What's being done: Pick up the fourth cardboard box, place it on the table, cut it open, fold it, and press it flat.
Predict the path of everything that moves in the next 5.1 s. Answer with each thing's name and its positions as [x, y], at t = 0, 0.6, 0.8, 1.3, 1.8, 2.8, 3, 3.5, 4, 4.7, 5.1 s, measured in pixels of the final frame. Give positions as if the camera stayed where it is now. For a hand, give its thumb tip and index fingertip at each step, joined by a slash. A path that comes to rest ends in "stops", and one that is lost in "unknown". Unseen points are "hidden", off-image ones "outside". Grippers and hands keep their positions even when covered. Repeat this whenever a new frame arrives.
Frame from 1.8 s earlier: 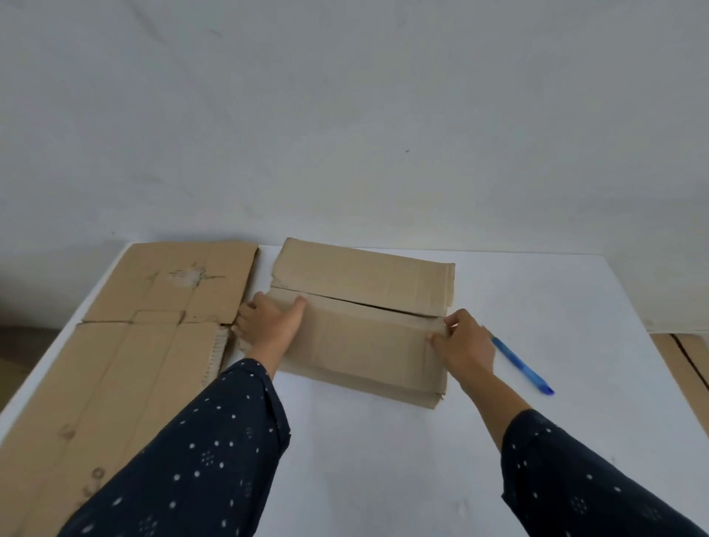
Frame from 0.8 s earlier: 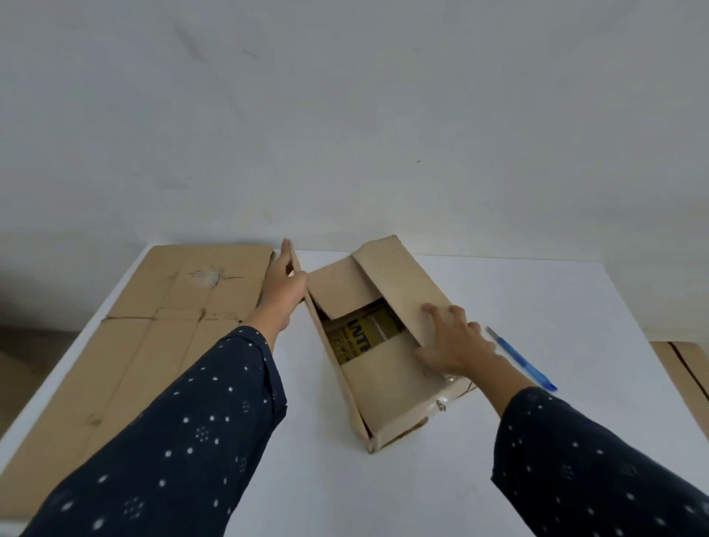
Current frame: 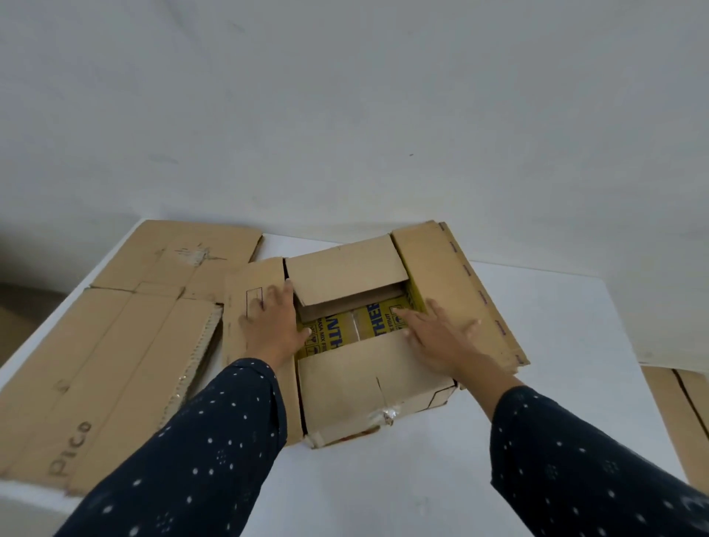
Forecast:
cardboard box with yellow printed inside: [366, 338] [362, 352] [358, 341] [350, 332] [373, 345] [426, 333] [421, 347] [434, 347] [435, 354] [422, 354] [417, 374]
left hand: [310, 331]/[288, 282] [318, 287]/[319, 267] [292, 220]/[280, 209] [285, 255]/[285, 219] [258, 232]/[254, 190] [354, 238]/[357, 240] [396, 197]/[411, 231] [428, 300]/[401, 335] [387, 247]/[408, 288] [355, 237]/[345, 255] [432, 191]/[407, 220]
right hand: [407, 328]/[395, 311] [424, 424]/[412, 322] [413, 434]/[415, 322] [372, 404]/[402, 312] [249, 341]/[272, 273] [508, 281]/[492, 208] [450, 230]/[469, 202] [453, 249]/[457, 216] [464, 310]/[468, 245] [466, 337]/[476, 254] [423, 344]/[453, 256]

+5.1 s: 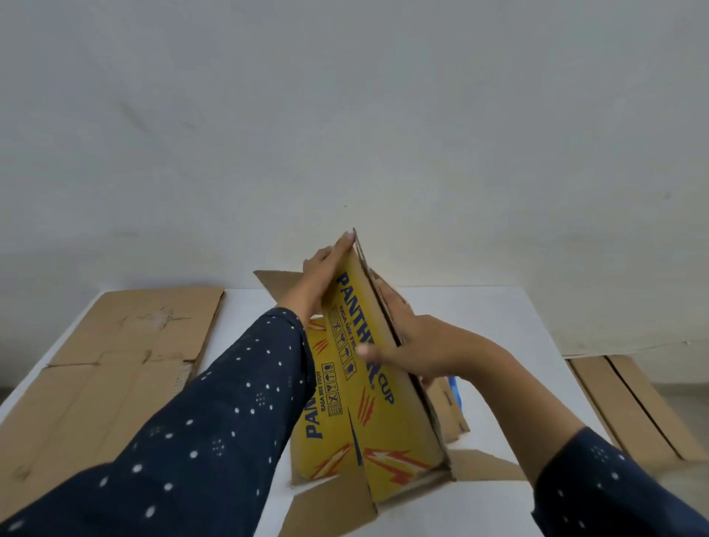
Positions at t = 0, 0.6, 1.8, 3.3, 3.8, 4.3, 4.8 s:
cardboard box with yellow printed inside: [366, 382] [378, 447] [355, 423] [357, 450] [315, 435] [86, 409] [80, 434]
left hand: [357, 233]/[346, 258] [341, 332]/[339, 337] [336, 378]/[324, 354] [317, 472]/[252, 451] [243, 403]/[243, 399] outside/[4, 335] outside
right hand: [357, 349]/[375, 280] [368, 301]/[372, 290] [354, 380]/[357, 352] [419, 470]/[452, 433] [381, 411]/[394, 402] [156, 383]/[166, 395] [127, 434]/[155, 438]

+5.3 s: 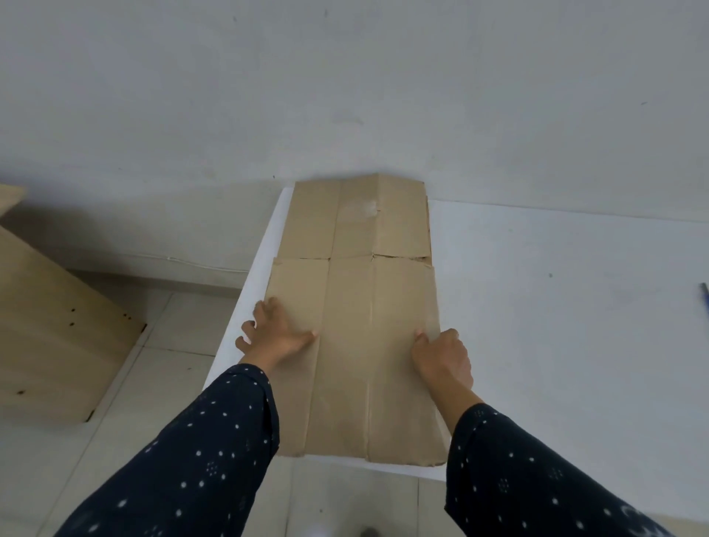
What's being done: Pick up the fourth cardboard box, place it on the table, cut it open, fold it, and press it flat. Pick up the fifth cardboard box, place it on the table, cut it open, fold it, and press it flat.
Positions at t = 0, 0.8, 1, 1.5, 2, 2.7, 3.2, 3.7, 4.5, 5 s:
cardboard box with yellow printed inside: [349, 316] [364, 296] stops
left hand: [317, 331]/[269, 298] [474, 310]/[464, 284] [625, 329]/[606, 297] outside outside outside outside outside outside outside
right hand: [424, 331]/[443, 343] [562, 341]/[560, 312] outside outside outside outside outside outside outside outside

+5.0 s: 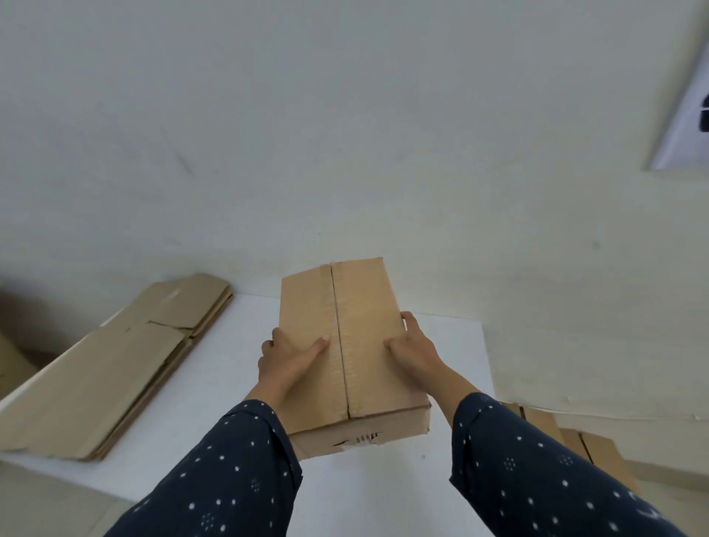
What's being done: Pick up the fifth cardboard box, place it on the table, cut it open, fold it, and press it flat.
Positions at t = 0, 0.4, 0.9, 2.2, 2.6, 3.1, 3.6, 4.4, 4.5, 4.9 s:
brown cardboard box with taped seam: [343, 352] [316, 351] [286, 356] [268, 369] [272, 365] [272, 365] [269, 365] [271, 367] [268, 369] [261, 363]
blue utility knife: [380, 382] [380, 382] [380, 382] [380, 382] [383, 364] [336, 311] [280, 310] [273, 326] [272, 328] [269, 337]
left hand: [329, 335]/[283, 331] [291, 331]/[274, 325] [275, 325]/[283, 346] [238, 349]/[227, 339] [259, 334]/[258, 316] [258, 335]/[258, 318] [258, 335]/[257, 318] [257, 336]/[259, 320] [255, 338]/[259, 323] [242, 356]/[255, 342]
right hand: [397, 342]/[397, 316] [342, 325]/[358, 310] [265, 335]/[304, 319] [263, 360]/[262, 350] [360, 372]/[371, 363] [330, 318]/[332, 308] [277, 322]/[280, 307] [269, 335]/[264, 337] [270, 338]/[260, 339] [268, 347]/[266, 350]

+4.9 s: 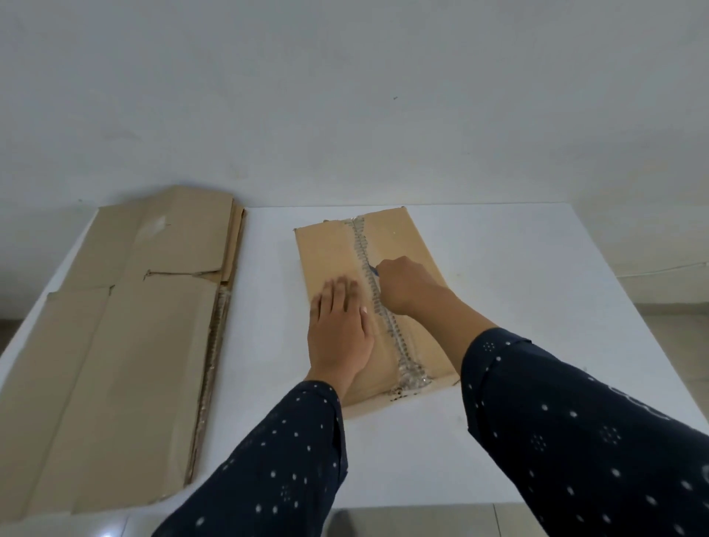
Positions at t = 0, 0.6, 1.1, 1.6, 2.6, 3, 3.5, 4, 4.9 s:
brown cardboard box with taped seam: [377, 308] [381, 309] [380, 309] [384, 308] [384, 309] [376, 309] [357, 308] [354, 292] [341, 281]
blue utility knife: [376, 270] [412, 351] [449, 385] [445, 399] [479, 386] [445, 317] [454, 268] [448, 252] [430, 259]
left hand: [359, 307]/[350, 279] [356, 310]/[350, 282] [356, 309]/[349, 281] [363, 316]/[351, 289] [365, 319]/[352, 290] [357, 301]/[338, 278] [402, 284]/[385, 253] [421, 327]/[403, 267] [409, 261]/[397, 245]
right hand: [395, 287]/[389, 291] [442, 367]/[426, 361] [476, 390]/[443, 380] [450, 392]/[438, 388] [495, 386]/[485, 389] [455, 330]/[457, 334] [457, 281]/[456, 293] [465, 263]/[467, 269] [453, 257]/[435, 257]

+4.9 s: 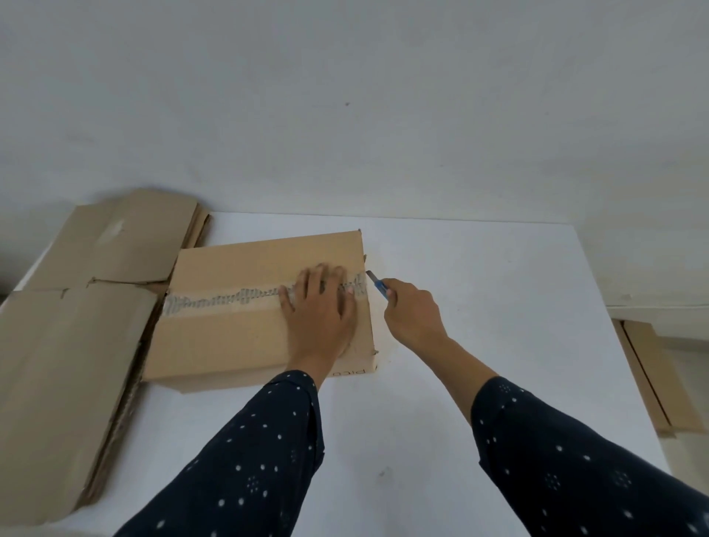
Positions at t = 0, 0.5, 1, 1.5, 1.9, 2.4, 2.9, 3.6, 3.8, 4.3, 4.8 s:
brown cardboard box with taped seam: [266, 308] [264, 309] [264, 309] [265, 306] [262, 308] [296, 357] [301, 368] [294, 362] [294, 363] [285, 352] [312, 358]
blue utility knife: [380, 286] [372, 282] [391, 304] [468, 347] [468, 347] [468, 347] [468, 347] [468, 347] [468, 347] [468, 347] hidden
left hand: [345, 290]/[339, 270] [342, 290]/[338, 269] [341, 290]/[339, 270] [290, 274]/[283, 253] [260, 278]/[234, 247] [277, 331]/[238, 285] [308, 363]/[267, 302] [180, 305]/[184, 289] [176, 332]/[153, 284] [158, 241]/[173, 250] [289, 201]/[300, 205]
right hand: [396, 289]/[381, 285] [393, 298]/[383, 295] [411, 304]/[398, 304] [358, 320]/[377, 294] [344, 330]/[374, 285] [272, 358]/[341, 321] [294, 363]/[352, 319] [417, 361]/[461, 333] [388, 380]/[384, 330] [350, 363]/[359, 382] [194, 309]/[309, 217]

